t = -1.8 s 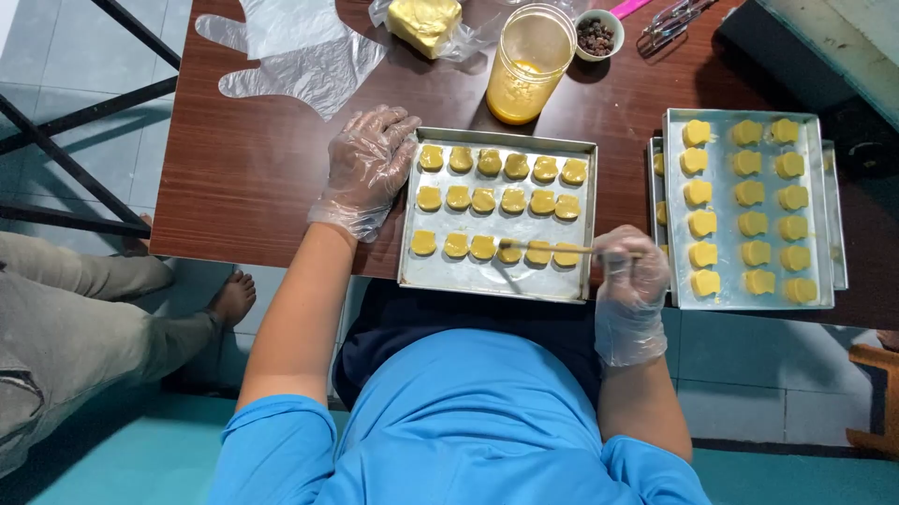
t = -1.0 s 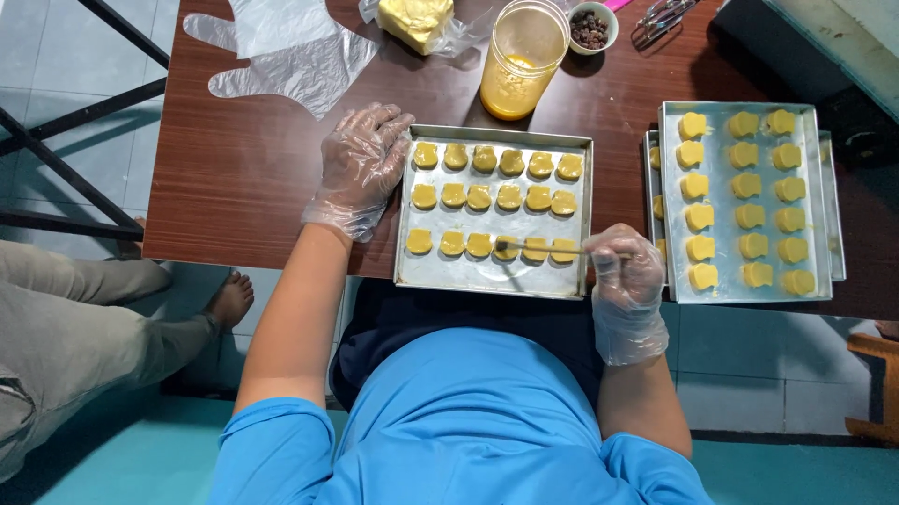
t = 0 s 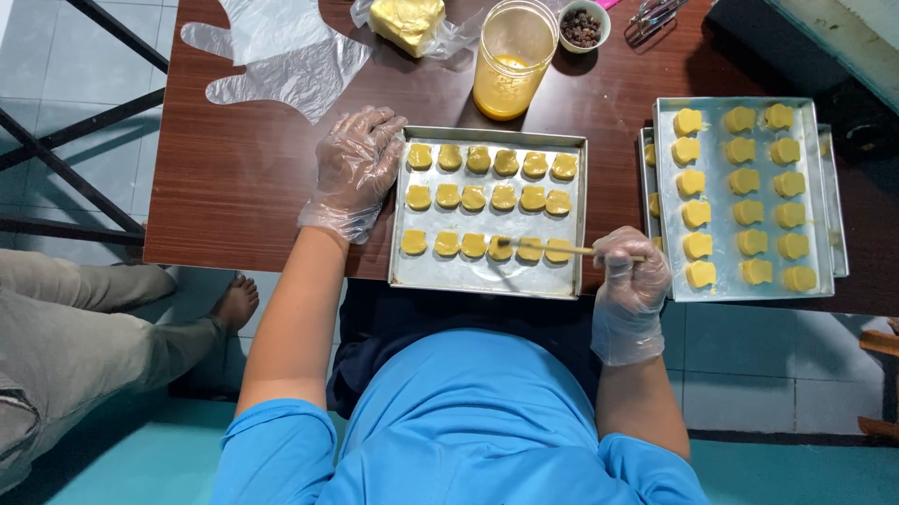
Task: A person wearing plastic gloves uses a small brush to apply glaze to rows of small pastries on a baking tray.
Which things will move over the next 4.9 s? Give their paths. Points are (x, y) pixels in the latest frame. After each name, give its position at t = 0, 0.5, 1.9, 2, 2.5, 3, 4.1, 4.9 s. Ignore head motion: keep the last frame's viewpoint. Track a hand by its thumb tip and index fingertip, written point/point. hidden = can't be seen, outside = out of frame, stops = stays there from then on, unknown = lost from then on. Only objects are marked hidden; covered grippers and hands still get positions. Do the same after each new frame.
small wooden-handled brush: (569, 250) (585, 237) (569, 246) (565, 249) (557, 257) (563, 258) (609, 237) (611, 240)
right hand: (616, 252)/(609, 257) (628, 238)/(620, 241) (613, 240)/(603, 255) (599, 243)/(593, 258) (593, 254)/(583, 265) (608, 252)/(597, 265) (656, 229)/(651, 243) (667, 236)/(662, 246)

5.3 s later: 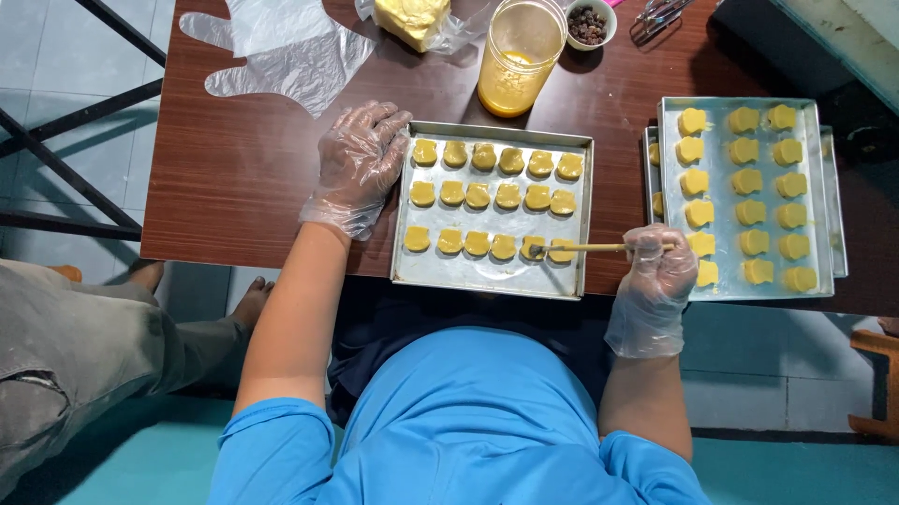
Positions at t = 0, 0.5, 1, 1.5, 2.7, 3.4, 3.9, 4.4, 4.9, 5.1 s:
small wooden-handled brush: (603, 248) (605, 253) (617, 244) (617, 237) (633, 250) (625, 254) (634, 261) (618, 269) (600, 275) (595, 274)
right hand: (652, 230)/(642, 248) (652, 240)/(648, 250) (675, 237)/(661, 248) (669, 228)/(658, 241) (691, 242)/(684, 258) (671, 244)/(666, 260) (676, 259)/(664, 269) (644, 270)/(646, 276) (610, 296)/(616, 297) (599, 296)/(608, 298)

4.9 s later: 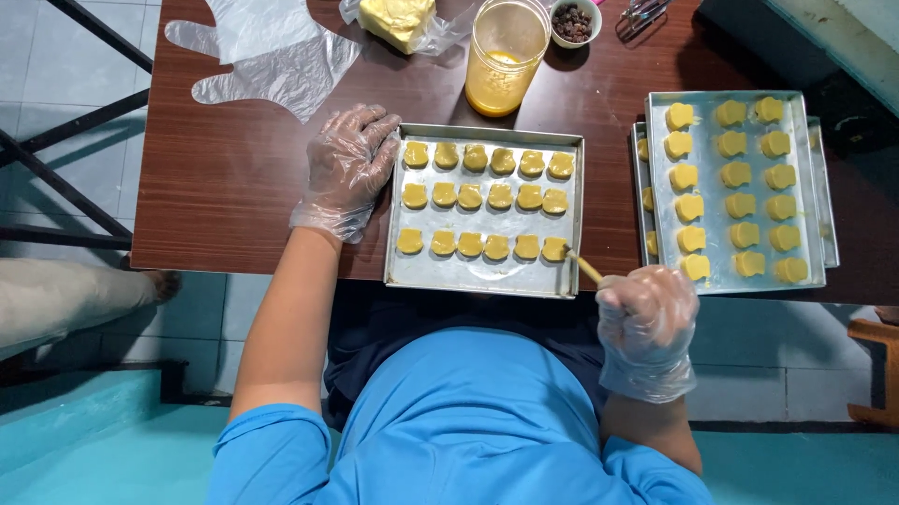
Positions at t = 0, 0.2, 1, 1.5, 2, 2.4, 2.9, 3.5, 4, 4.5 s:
small wooden-handled brush: (591, 272) (586, 272) (636, 40) (522, 36) (586, 36) (610, 20) (579, 181) (571, 197) (560, 197) (559, 203)
right hand: (601, 293)/(608, 294) (591, 294)/(600, 295) (715, 128)/(732, 60) (518, 6)/(525, 11) outside/(631, 6) outside (639, 160)/(627, 175) (619, 182)/(611, 192) (606, 189)/(600, 196) (601, 200)/(595, 206)

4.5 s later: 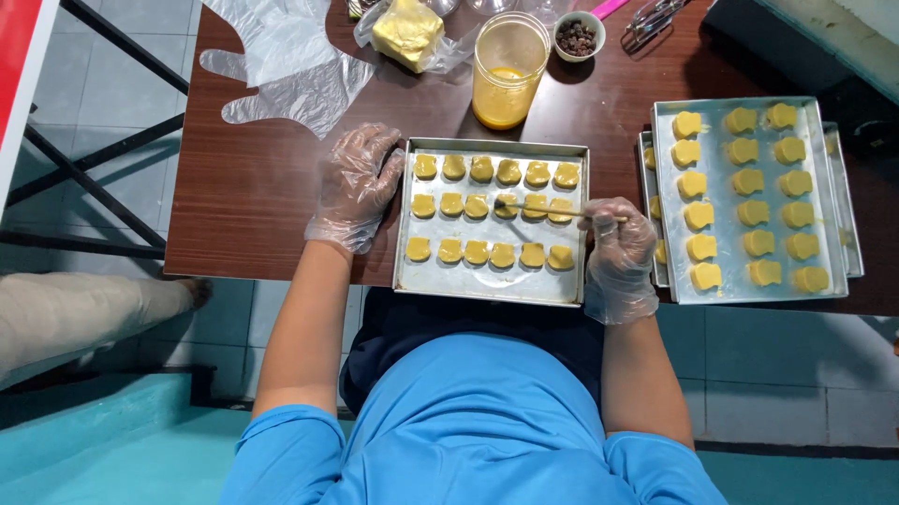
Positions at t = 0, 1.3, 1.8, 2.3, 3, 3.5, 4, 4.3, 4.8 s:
small wooden-handled brush: (560, 212) (581, 210) (604, 206) (615, 209) (618, 226) (619, 223) (584, 234) (594, 251) (549, 250)
left hand: (403, 156)/(397, 136) (398, 158)/(391, 141) (400, 160)/(391, 141) (399, 160)/(391, 142) (399, 162)/(391, 142) (398, 161)/(390, 143) (408, 171)/(393, 167) (408, 229)/(384, 226) (453, 293)/(409, 218)
right hand: (601, 209)/(597, 215) (635, 199)/(623, 207) (658, 199)/(643, 208) (673, 207)/(651, 214) (681, 229)/(662, 233) (674, 230)/(656, 234) (638, 244)/(622, 250) (661, 263)/(643, 268) (579, 253)/(572, 257)

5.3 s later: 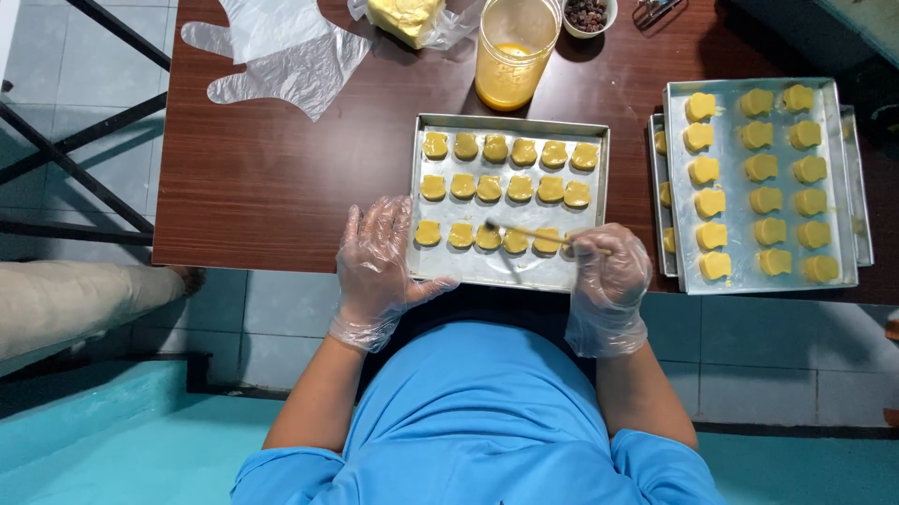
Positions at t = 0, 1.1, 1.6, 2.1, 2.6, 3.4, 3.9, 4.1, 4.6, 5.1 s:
small wooden-handled brush: (549, 237) (475, 250) (473, 235) (501, 217) (497, 196) (473, 202) (538, 163) (540, 177) (565, 166) (578, 230)
right hand: (572, 242)/(573, 249) (491, 263)/(497, 259) (492, 249)/(494, 248) (520, 230)/(521, 230) (515, 219)/(515, 210) (488, 224)/(489, 216) (559, 188)/(555, 175) (559, 198)/(561, 192) (594, 189)/(585, 178) (602, 251)/(596, 242)

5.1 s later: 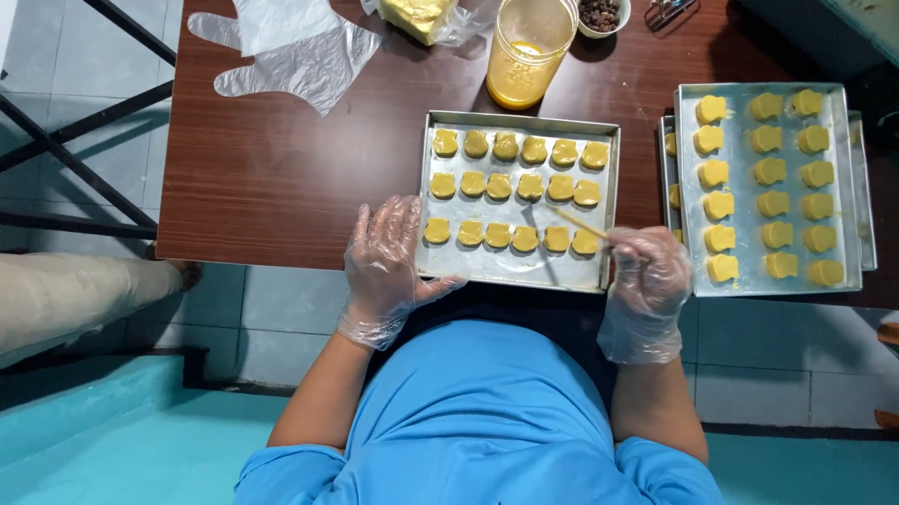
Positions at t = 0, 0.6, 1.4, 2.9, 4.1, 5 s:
small wooden-handled brush: (590, 230) (610, 235) (632, 235) (619, 263) (524, 147) (492, 158)
right hand: (615, 251)/(607, 242) (641, 259)/(634, 253) (647, 258)/(648, 256) (644, 296)/(637, 295) (538, 159)/(533, 146) (500, 169)/(503, 172)

